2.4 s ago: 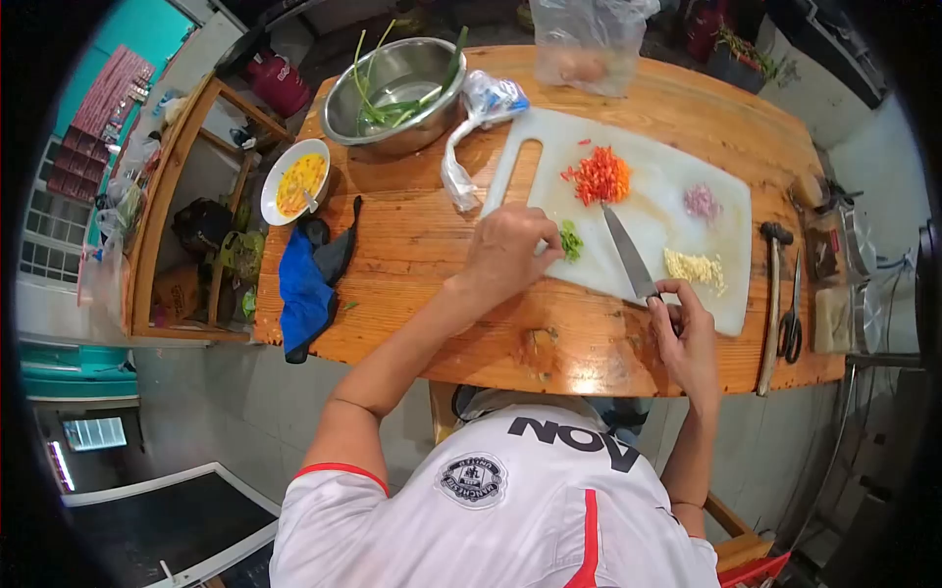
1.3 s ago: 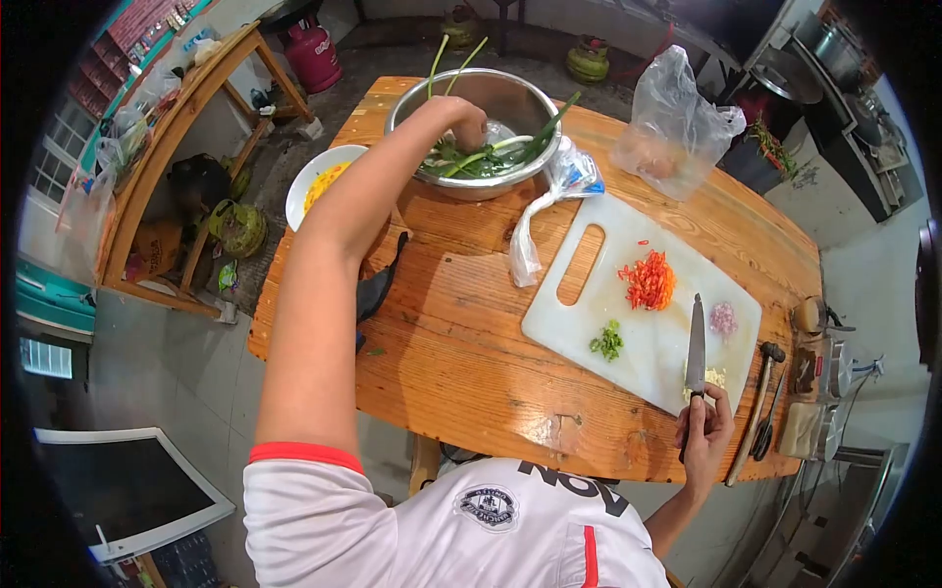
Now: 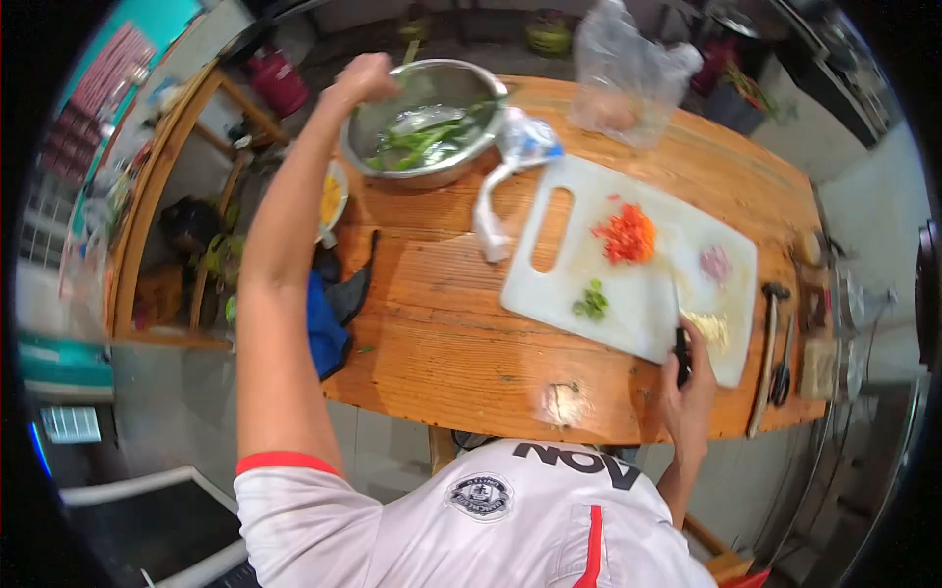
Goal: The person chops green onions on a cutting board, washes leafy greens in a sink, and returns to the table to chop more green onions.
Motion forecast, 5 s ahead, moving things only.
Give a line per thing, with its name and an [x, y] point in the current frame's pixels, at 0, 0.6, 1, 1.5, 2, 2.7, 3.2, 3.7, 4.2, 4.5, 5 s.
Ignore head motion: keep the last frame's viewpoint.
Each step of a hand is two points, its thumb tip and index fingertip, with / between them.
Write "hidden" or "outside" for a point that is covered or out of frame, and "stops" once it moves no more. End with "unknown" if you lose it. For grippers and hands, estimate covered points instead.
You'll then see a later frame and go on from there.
black-handled kitchen knife: [681, 335] [595, 369] [618, 379] [618, 379] [618, 379] [618, 379] hidden hidden hidden hidden hidden
left hand: [389, 91]/[380, 86] [365, 96]/[374, 89] [363, 100]/[362, 80] [490, 71]/[485, 61] [856, 116]/[857, 106] [917, 312]/[914, 311] [911, 377]/[917, 358] [880, 384]/[880, 382] [900, 404]/[900, 399] [893, 407]/[892, 398] [896, 414]/[895, 406]
right hand: [670, 352]/[677, 322] [637, 398]/[624, 376] [767, 415]/[763, 401] [628, 528]/[625, 525] [580, 531]/[567, 522] [679, 564]/[675, 561] [855, 470]/[856, 463] unknown

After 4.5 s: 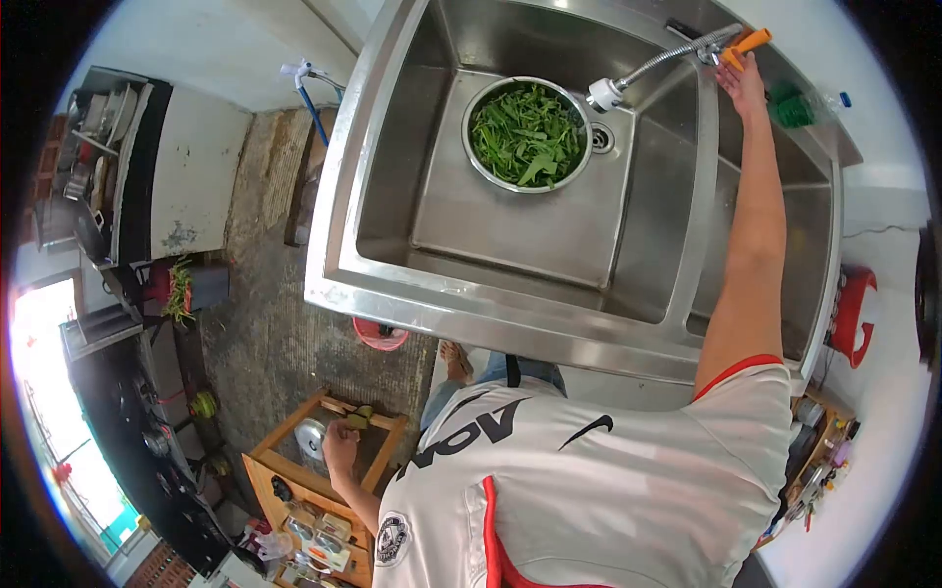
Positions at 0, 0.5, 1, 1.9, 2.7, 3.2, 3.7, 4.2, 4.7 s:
left hand: [352, 431]/[344, 422] [360, 424]/[353, 412] [373, 421]/[364, 410] [383, 423]/[381, 425] [391, 444]/[388, 450] [396, 444]/[395, 451] [418, 456]/[420, 463] [426, 464]/[431, 468] [420, 457]/[423, 462]
right hand: [745, 50]/[729, 49] [721, 62]/[736, 57] [718, 63]/[712, 61] [730, 67]/[716, 68] [718, 68]/[731, 72] [716, 70]/[730, 71] stops

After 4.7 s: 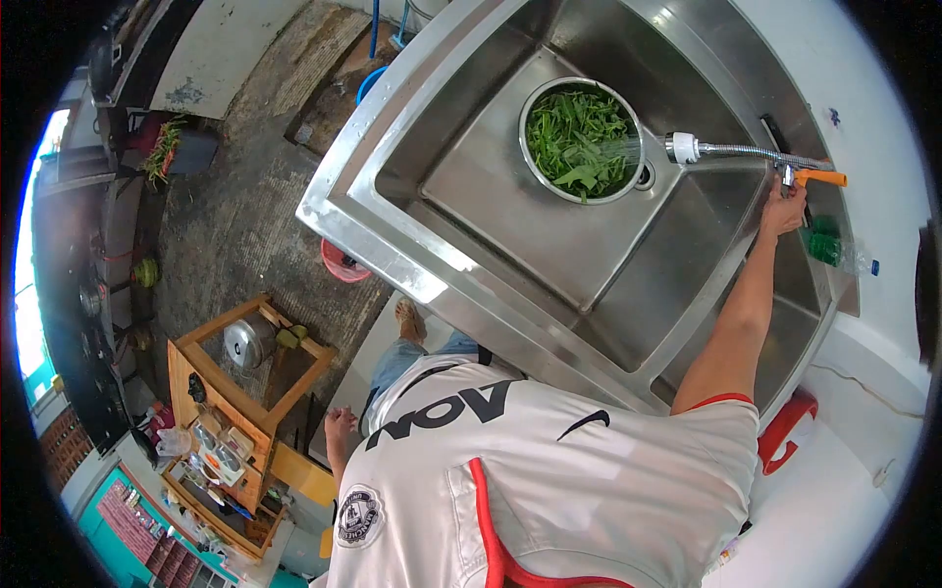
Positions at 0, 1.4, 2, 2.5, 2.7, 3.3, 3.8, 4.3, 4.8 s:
left hand: [347, 405]/[348, 411] [349, 407]/[351, 413] [350, 406]/[352, 413] [350, 409]/[352, 417] [355, 424]/[353, 428] [352, 491]/[350, 489] [299, 508]/[305, 507] [245, 507]/[251, 507] [234, 495]/[235, 497]
right hand: [775, 175]/[793, 184] [778, 174]/[794, 184] [781, 176]/[792, 182] [790, 170]/[783, 166] [799, 184]/[791, 181] [260, 381]/[254, 372] [271, 481]/[274, 474] [219, 496]/[223, 494] [246, 494]/[239, 492]

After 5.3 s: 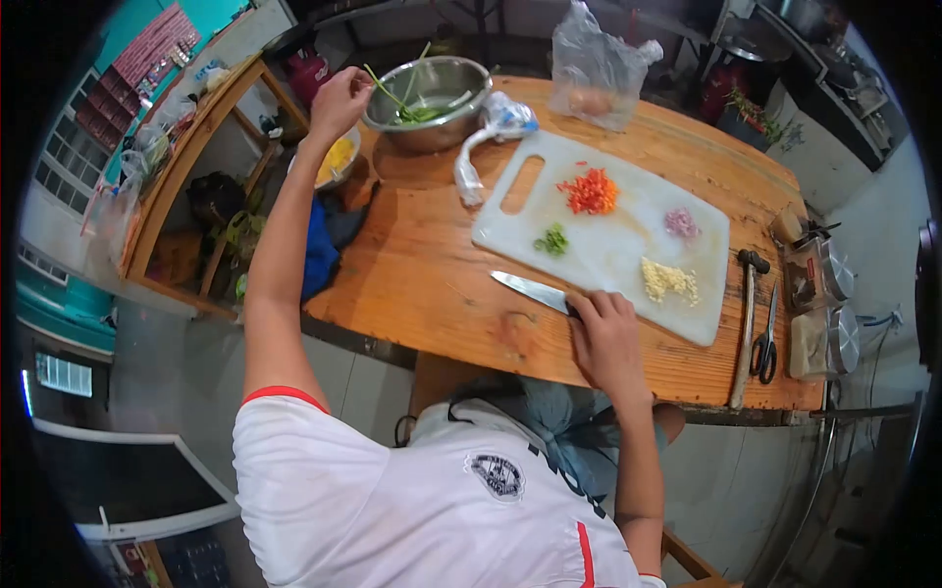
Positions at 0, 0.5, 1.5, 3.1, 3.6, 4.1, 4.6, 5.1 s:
black-handled kitchen knife: [545, 294] [620, 319] [616, 335] hidden hidden [455, 17] [474, 1] [515, 4]
bunch of green onion leaves: [428, 112] [428, 112] [442, 88] hidden [428, 77] [423, 72] [426, 61] [437, 43]
left hand: [370, 86]/[367, 82] [424, 87]/[430, 83] [447, 55]/[442, 55] unknown
right hand: [582, 327]/[574, 299] [609, 343]/[622, 312] [629, 349]/[635, 329] unknown

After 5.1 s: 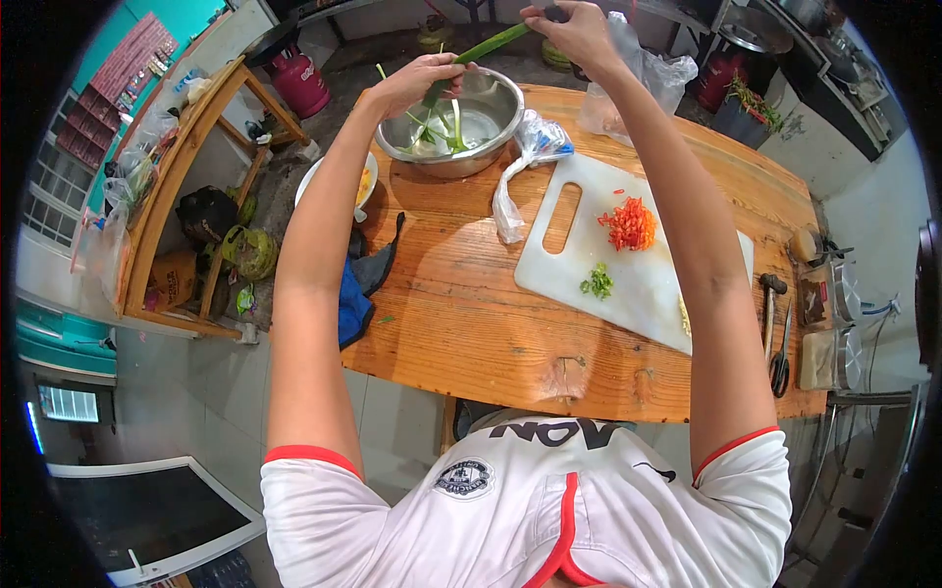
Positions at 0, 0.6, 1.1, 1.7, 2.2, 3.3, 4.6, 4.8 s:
black-handled kitchen knife: [553, 13] [495, 64] [504, 83] [637, 259] [611, 304] [619, 296] [610, 287] [623, 303]
bunch of green onion leaves: [468, 57] [458, 65] [423, 70] [517, 181] [586, 253] [592, 273] [590, 276] [587, 282]
left hand: [464, 66]/[475, 73] [442, 36]/[473, 46] [408, 42]/[424, 37] [557, 166]/[562, 151] [587, 256]/[589, 240] [596, 282]/[598, 276] stops
right hand: [521, 20]/[525, 12] [474, 91]/[475, 83] [484, 97]/[477, 94] [643, 300]/[639, 270] [628, 343]/[623, 310] [629, 359]/[631, 310] [622, 363]/[623, 308] [635, 362]/[637, 315]

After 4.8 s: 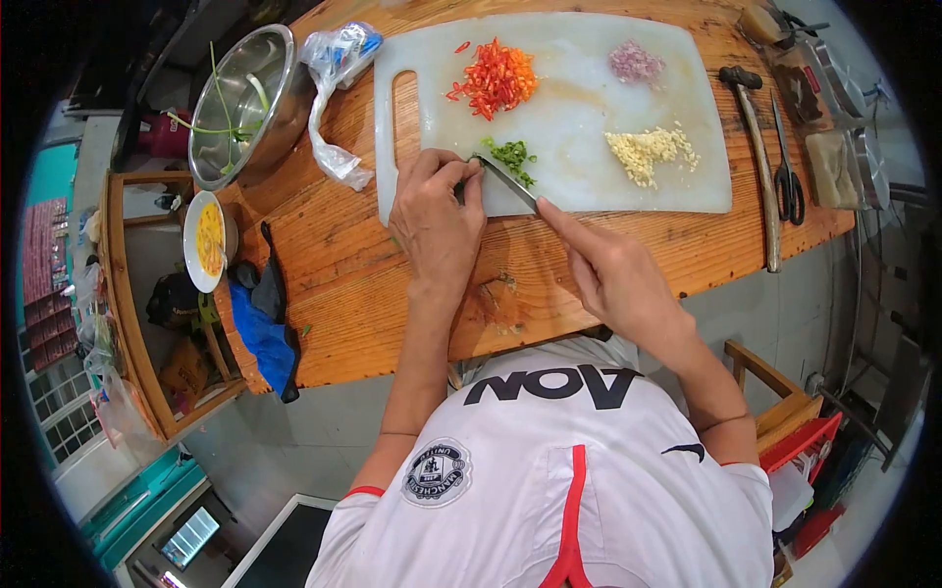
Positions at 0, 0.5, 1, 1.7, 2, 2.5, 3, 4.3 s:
black-handled kitchen knife: [518, 190] [505, 184] [509, 184] [513, 189] [484, 170] [494, 168] [498, 182] [482, 177]
right hand: [572, 258]/[544, 198] [560, 260]/[529, 198] [564, 249]/[533, 195] [566, 253]/[537, 196] [546, 234]/[516, 185] [548, 235]/[522, 181] [548, 252]/[519, 192] [533, 240]/[508, 187]

